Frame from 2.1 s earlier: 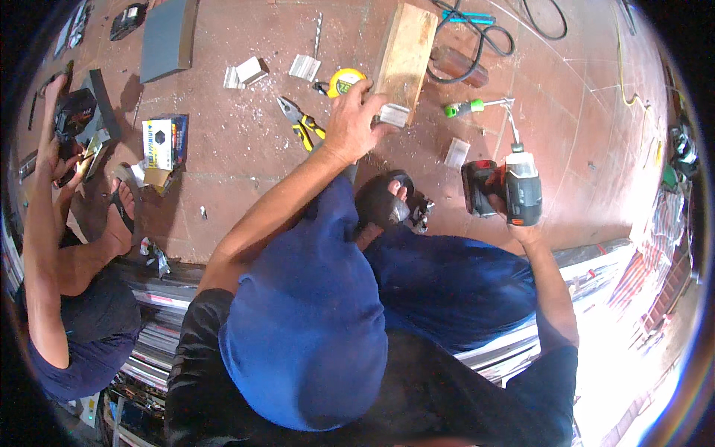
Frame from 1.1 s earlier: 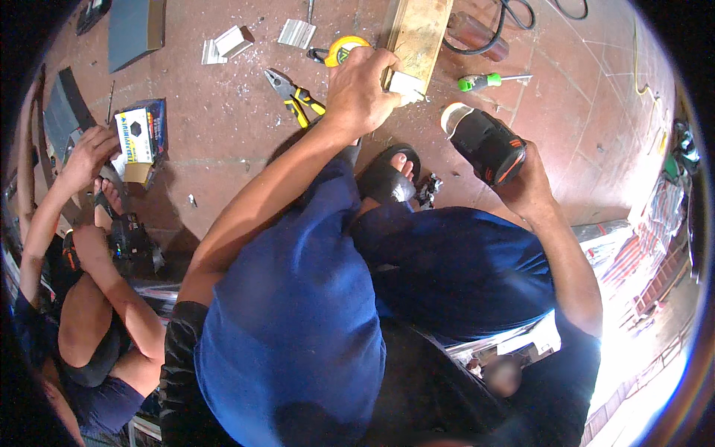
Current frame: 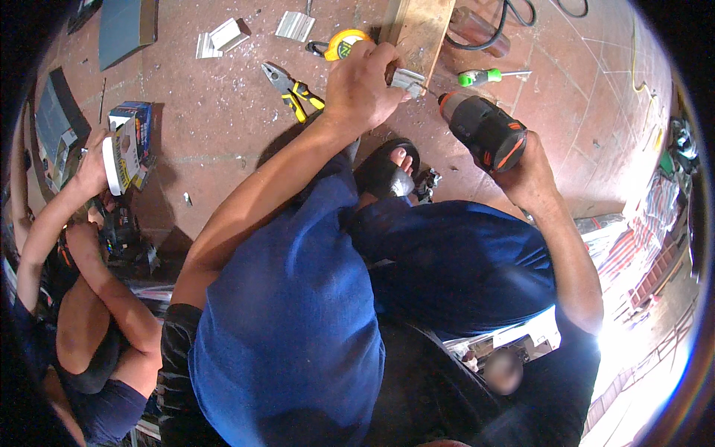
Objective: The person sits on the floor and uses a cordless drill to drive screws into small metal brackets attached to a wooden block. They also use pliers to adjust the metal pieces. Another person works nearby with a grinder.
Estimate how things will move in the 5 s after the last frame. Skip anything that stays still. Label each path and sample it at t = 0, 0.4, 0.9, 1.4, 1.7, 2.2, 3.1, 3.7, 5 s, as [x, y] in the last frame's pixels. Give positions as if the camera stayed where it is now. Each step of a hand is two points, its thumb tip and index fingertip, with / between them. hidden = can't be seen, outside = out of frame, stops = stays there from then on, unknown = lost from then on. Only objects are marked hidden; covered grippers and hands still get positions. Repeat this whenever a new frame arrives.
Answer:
black and orange cordless drill: [486, 131] [487, 131] [485, 110] [477, 104] [477, 105] [475, 105] [473, 106] [472, 104] [495, 99]
left hand: [405, 92]/[396, 64] [405, 92]/[395, 64] [406, 89]/[390, 51] [406, 81]/[382, 41] [408, 82]/[383, 39] [401, 75]/[383, 38] [395, 74]/[375, 42] [397, 74]/[377, 51] [419, 83]/[383, 46]
right hand: [478, 163]/[480, 135] [479, 163]/[479, 133] [478, 143]/[474, 99] [474, 138]/[468, 95] [475, 140]/[471, 99] [473, 129]/[470, 94] [472, 129]/[467, 99] [472, 128]/[469, 100] [487, 134]/[487, 93]

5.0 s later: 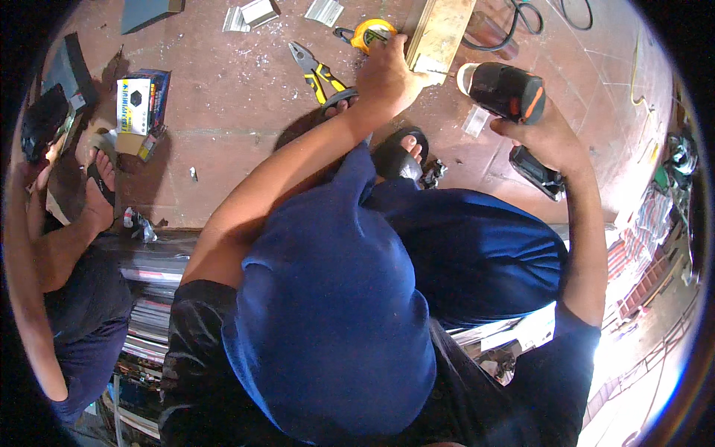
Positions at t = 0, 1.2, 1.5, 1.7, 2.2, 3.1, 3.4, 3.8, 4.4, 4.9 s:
black and orange cordless drill: [506, 94] [494, 90] [485, 93] [483, 92] [477, 91] [476, 76] [476, 78] [471, 75] [464, 82] [533, 97]
thin drill bit: [448, 75] [437, 69] hidden hidden hidden hidden hidden hidden hidden [463, 70]
left hand: [433, 77]/[403, 40] [427, 78]/[401, 39] [425, 76]/[400, 39] [423, 75]/[401, 39] [419, 69]/[400, 36] [419, 61]/[401, 31] [418, 57]/[401, 32] [420, 67]/[398, 35] [420, 63]/[398, 33] [427, 73]/[407, 37]
right hand: [498, 124]/[498, 89] [486, 118]/[487, 84] [482, 123]/[481, 83] [478, 122]/[475, 82] [478, 121]/[475, 79] [481, 109]/[472, 76] [483, 109]/[472, 75] [484, 108]/[477, 83] [478, 108]/[467, 77] [517, 122]/[525, 91]

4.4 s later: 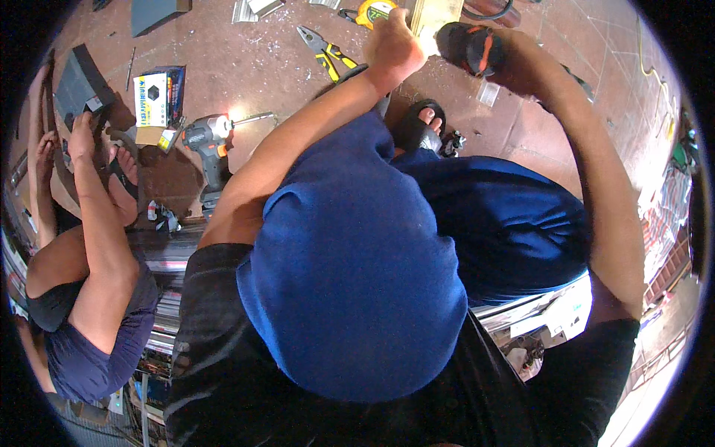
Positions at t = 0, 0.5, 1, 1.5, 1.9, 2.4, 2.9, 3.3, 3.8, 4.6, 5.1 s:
black and orange cordless drill: [470, 49] [538, 56] [576, 114] [554, 117] [556, 126] [515, 121] [507, 106] [507, 114] [503, 105] stops
small aluminium bracket: [427, 44] [439, 39] [394, 58] [304, 72] [224, 98] [258, 33] stops
thick twist drill bit: hidden hidden outside outside outside outside outside outside outside [540, 35] [540, 38]
thin drill bit: hidden [461, 29] [572, 93] [615, 135] [616, 132] [556, 107] [550, 66] [550, 58] hidden hidden hidden
left hand: [427, 38]/[402, 11] [435, 46]/[411, 13] [378, 58]/[378, 46] [214, 145]/[234, 130] [196, 105]/[221, 86] [255, 30]/[255, 35] [537, 66]/[522, 76] [538, 67]/[526, 70] outside [530, 53]/[526, 50] [532, 64]/[526, 60]
right hand: [488, 74]/[473, 45] [525, 81]/[530, 52] [593, 99]/[590, 93] [568, 128]/[566, 110] [571, 122]/[569, 117] [522, 136]/[539, 108] [526, 76]/[528, 87] [530, 77]/[528, 87] [524, 79]/[523, 83] [519, 76]/[521, 82] [517, 74]/[520, 89]

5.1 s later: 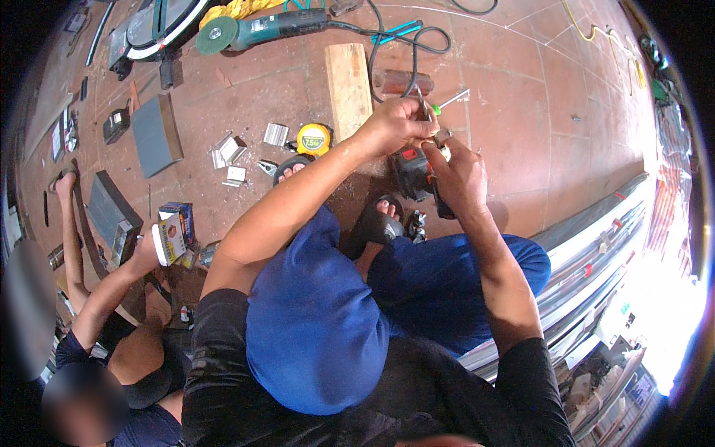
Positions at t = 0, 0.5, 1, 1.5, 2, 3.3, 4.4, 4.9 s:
small aluminium bracket: [275, 135] [275, 135] [280, 137] [320, 121] [342, 121] [270, 121] stops
small aluminium bracket: [230, 148] [230, 148] [230, 148] [230, 148] [230, 148] [299, 123] [351, 126] [351, 126]
left hand: [437, 127]/[434, 125] [446, 137]/[436, 138] [272, 142]/[274, 123] [298, 118]/[321, 126] [318, 109]/[336, 125] [293, 127]/[292, 124] [277, 159]/[258, 167] [224, 153]/[235, 153]
right hand: [427, 145]/[441, 154] [427, 142]/[438, 136] [421, 135]/[432, 130] [422, 139]/[434, 138] [426, 141]/[436, 138] [423, 141]/[433, 139] [424, 142]/[432, 140] [420, 137]/[432, 134]

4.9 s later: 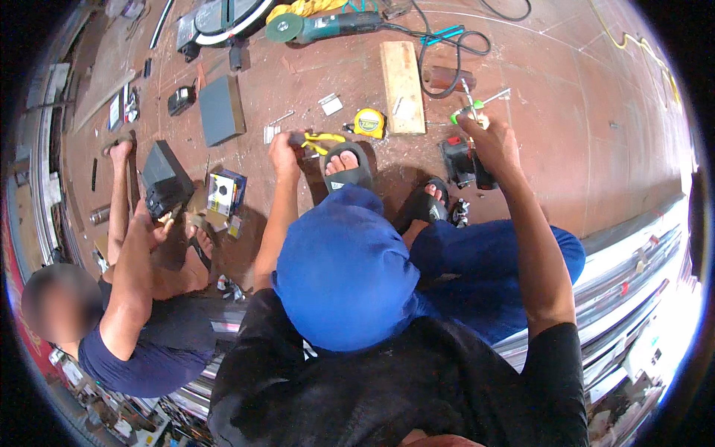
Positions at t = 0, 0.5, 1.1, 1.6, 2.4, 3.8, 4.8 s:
black and orange cordless drill: [469, 162] [472, 160] [476, 160] [488, 169] [468, 128] [442, 103] [465, 117]
yellow-handled pliers: [316, 142] [295, 120] [372, 146] [381, 143] [393, 146] [393, 146] [396, 139]
thick twist drill bit: [468, 94] [468, 95] [475, 104] [480, 107] [418, 115] hidden [419, 113]
left hand: [285, 131]/[295, 133] [297, 111]/[304, 103] [371, 163]/[384, 161] [386, 154]/[398, 156] [395, 152]/[407, 169] [396, 148]/[405, 162] [403, 144]/[412, 162]
right hand: [463, 119]/[474, 121] [467, 117]/[474, 121] [493, 116]/[484, 119] [464, 178]/[468, 160] [458, 151]/[459, 130] [458, 123]/[449, 107] [465, 144]/[462, 118]

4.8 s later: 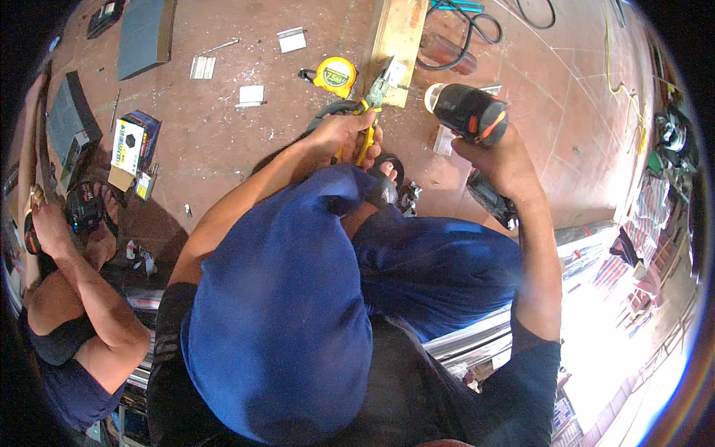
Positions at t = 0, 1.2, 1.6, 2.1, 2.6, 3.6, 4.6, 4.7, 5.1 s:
black and orange cordless drill: [469, 114] [448, 88] [432, 77] [452, 109] [512, 151] stops
yellow-handled pliers: [370, 106] [369, 108] [368, 104] [367, 107] [260, 94] [201, 130] [324, 93] [350, 101] [357, 108]
small aluminium bracket: [393, 74] [395, 70] [391, 67] [396, 70] [263, 48] [250, 45] stops
small aluminium bracket: [202, 67] [202, 67] [202, 67] [202, 67] [202, 67] [202, 67] [365, 50] [394, 70] [390, 76]
thick twist drill bit: [413, 87] hidden hidden hidden hidden [563, 136] stops
left hand: [373, 112]/[378, 137] [371, 112]/[378, 136] [371, 110]/[377, 135] [366, 107]/[377, 133] [263, 97]/[292, 107] [206, 149]/[207, 144] [310, 99]/[334, 121] [346, 112]/[359, 128] [359, 124]/[369, 125]
right hand: [459, 145]/[463, 113] [452, 127]/[449, 99] [450, 109]/[441, 84] [448, 130]/[445, 92] [531, 147]/[529, 141] [517, 145]/[515, 143] [516, 144]/[510, 143] stops

